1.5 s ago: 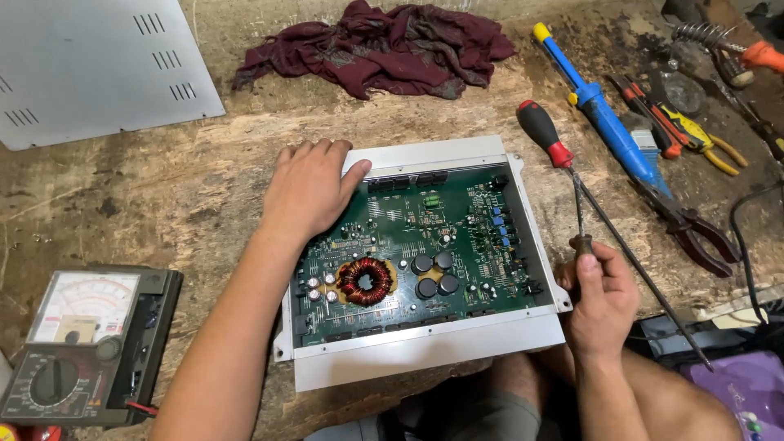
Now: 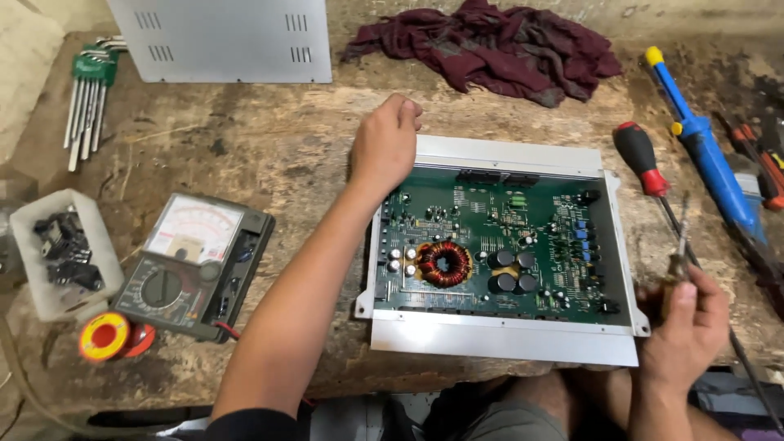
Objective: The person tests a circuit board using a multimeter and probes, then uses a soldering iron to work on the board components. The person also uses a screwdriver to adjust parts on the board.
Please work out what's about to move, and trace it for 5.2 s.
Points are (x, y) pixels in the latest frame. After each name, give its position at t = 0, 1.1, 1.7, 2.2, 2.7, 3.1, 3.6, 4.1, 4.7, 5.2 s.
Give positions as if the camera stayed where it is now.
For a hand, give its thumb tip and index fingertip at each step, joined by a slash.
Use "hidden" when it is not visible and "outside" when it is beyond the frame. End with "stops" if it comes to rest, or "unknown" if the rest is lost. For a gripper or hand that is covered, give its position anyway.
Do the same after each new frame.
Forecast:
small screwdriver with amber handle: (679, 260) (652, 230) stops
gray analog multimeter: (194, 266) (194, 266) (194, 266) (239, 276) (242, 258) stops
red multimeter probe: hidden (435, 435) outside outside (484, 161) (498, 169) (500, 187) (505, 190) (501, 189) (499, 194)
black multimeter probe: hidden hidden outside (776, 361) (598, 197) (591, 187) (581, 194) (579, 192) (579, 196) (559, 199)
left hand: (408, 102)/(418, 112) (422, 424)/(446, 419) outside outside (531, 179)/(520, 173) (517, 189)/(518, 176) (516, 201)/(522, 192) (521, 201)/(525, 191) (517, 202)/(521, 188) (514, 207)/(518, 195)
right hand: (688, 285)/(687, 273) outside/(497, 425) outside (770, 387)/(745, 373) (570, 184)/(576, 203) (577, 181)/(569, 187) (571, 186)/(561, 189) (570, 186)/(565, 187) (568, 186)/(565, 191) (570, 185)/(563, 196)

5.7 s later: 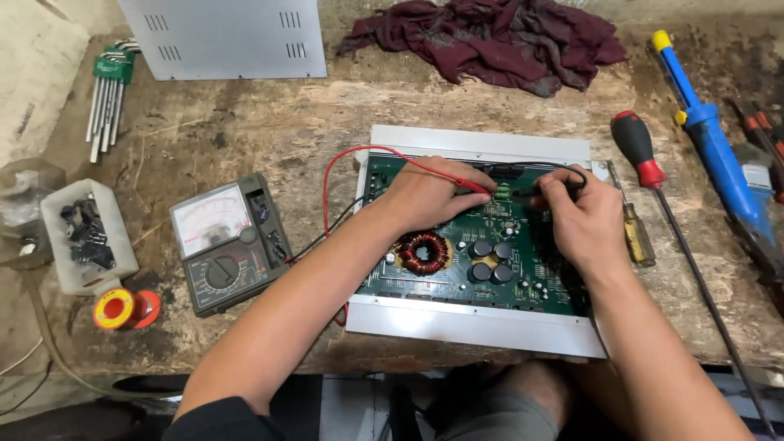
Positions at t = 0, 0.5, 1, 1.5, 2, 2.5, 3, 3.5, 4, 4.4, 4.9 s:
red multimeter probe: (473, 186) (475, 188) (473, 187) (422, 132) (325, 73) (337, 76) (403, 123) (401, 128) (406, 133) stops
black multimeter probe: (539, 191) (541, 193) (537, 192) (588, 170) hidden hidden hidden hidden hidden hidden hidden
left hand: (486, 196)/(493, 190) (487, 202)/(493, 191) (486, 202)/(493, 192) (461, 135)/(467, 129) (356, 65)/(360, 69) (360, 73)/(369, 64) (415, 118)/(422, 109) (419, 124)/(425, 108) (421, 130)/(426, 107) (425, 135)/(423, 106) (425, 135)/(422, 105)
right hand: (548, 183)/(534, 189) (549, 180)/(540, 188) (551, 180)/(540, 189) (578, 167)/(567, 192) unknown

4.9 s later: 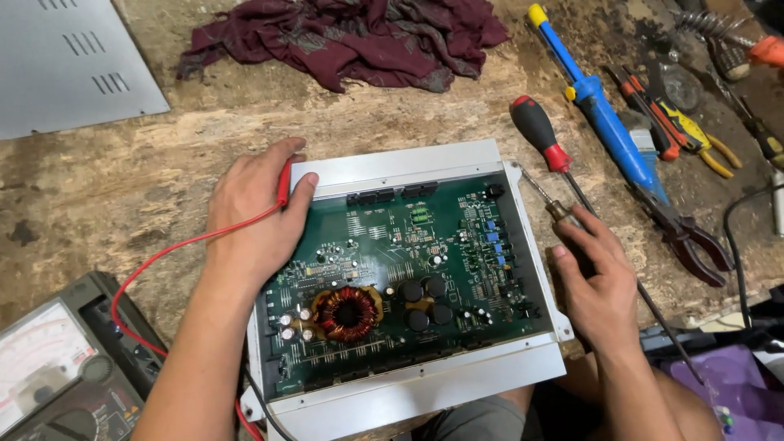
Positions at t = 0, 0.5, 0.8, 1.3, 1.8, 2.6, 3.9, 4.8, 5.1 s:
open amplifier with green circuit board: (402, 284) (396, 286) (398, 286) (395, 292) (392, 277) (389, 194) stops
red multimeter probe: (285, 181) (283, 182) (287, 182) (287, 187) (253, 192) (267, 186) (268, 198) (352, 194) (348, 190)
left hand: (310, 181)/(297, 142) (314, 181)/(300, 143) (335, 196)/(302, 144) (337, 200)/(298, 146) (294, 213)/(253, 183) (273, 197)/(259, 215) (268, 184)/(250, 186) (398, 235)/(344, 148) (384, 227)/(331, 145)
right hand: (558, 250)/(564, 222) (568, 249)/(556, 224) (561, 247)/(555, 226) (606, 282)/(613, 258) unknown

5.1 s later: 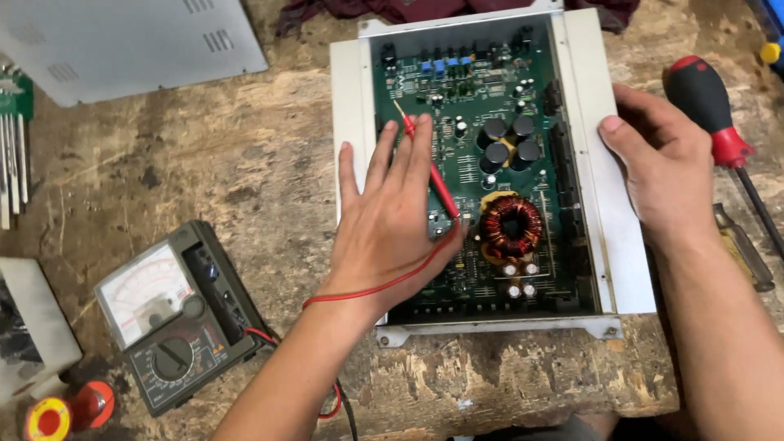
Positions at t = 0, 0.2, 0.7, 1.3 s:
red multimeter probe: (432, 169) (383, 138) (332, 112) (249, 87)
left hand: (469, 216)/(420, 116) (442, 167)/(354, 88) (388, 141)/(293, 81) (357, 180)/(201, 49)
right hand: (605, 124)/(612, 91) (602, 122)/(609, 93) (589, 137)/(616, 75) (684, 137)/(673, 79)

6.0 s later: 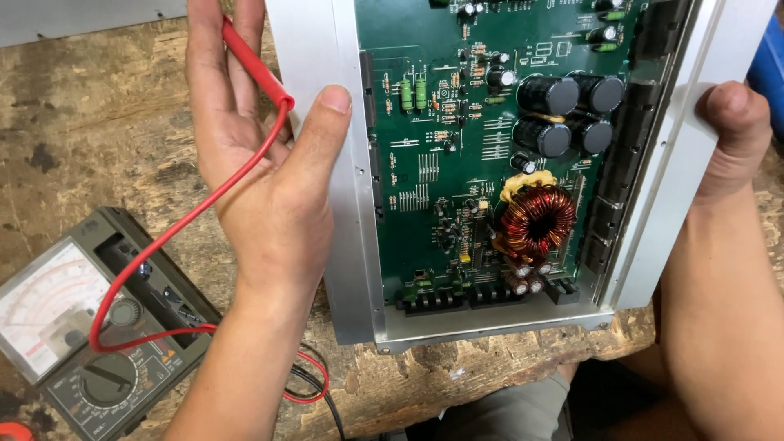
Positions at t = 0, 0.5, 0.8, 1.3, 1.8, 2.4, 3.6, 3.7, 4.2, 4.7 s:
open amplifier with green circuit board: (490, 135) (499, 161) (489, 166) (489, 166) (489, 159) (491, 160) (492, 173) (492, 174) (493, 185) (495, 181)
red multimeter probe: (254, 64) (288, 97) (291, 100) (305, 99) (304, 90) (309, 80) (352, 89) stops
left hand: (337, 97)/(201, 3) (362, 126)/(234, 51) (356, 127)/(241, 61) (352, 127)/(256, 60) (363, 119)/(242, 58) (389, 119)/(240, 52) (396, 128)/(301, 44) (394, 128)/(303, 44) stops
right hand: outside (671, 73)/(609, 54) (649, 71)/(604, 77) (657, 75)/(613, 64) (638, 81)/(594, 54) (641, 83)/(607, 26) (618, 75)/(615, 26) (618, 75)/(612, 24) (626, 70)/(629, 21) (614, 80)/(617, 30)

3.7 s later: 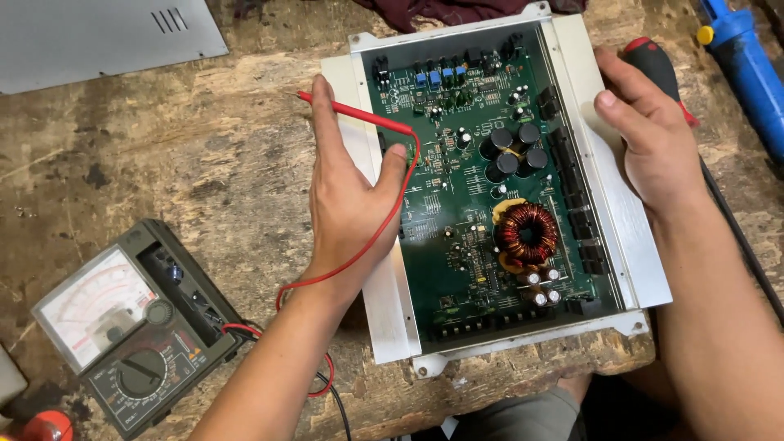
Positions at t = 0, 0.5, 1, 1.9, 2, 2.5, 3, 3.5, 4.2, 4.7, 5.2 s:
left hand: (394, 148)/(317, 78) (393, 152)/(314, 76) (392, 150)/(314, 76) (385, 149)/(308, 73) stops
right hand: (600, 100)/(596, 54) (608, 96)/(614, 51) (598, 104)/(602, 60) (599, 103)/(600, 58) (601, 106)/(619, 53) (602, 104)/(635, 45) (602, 111)/(617, 47) (599, 110)/(609, 46) stops

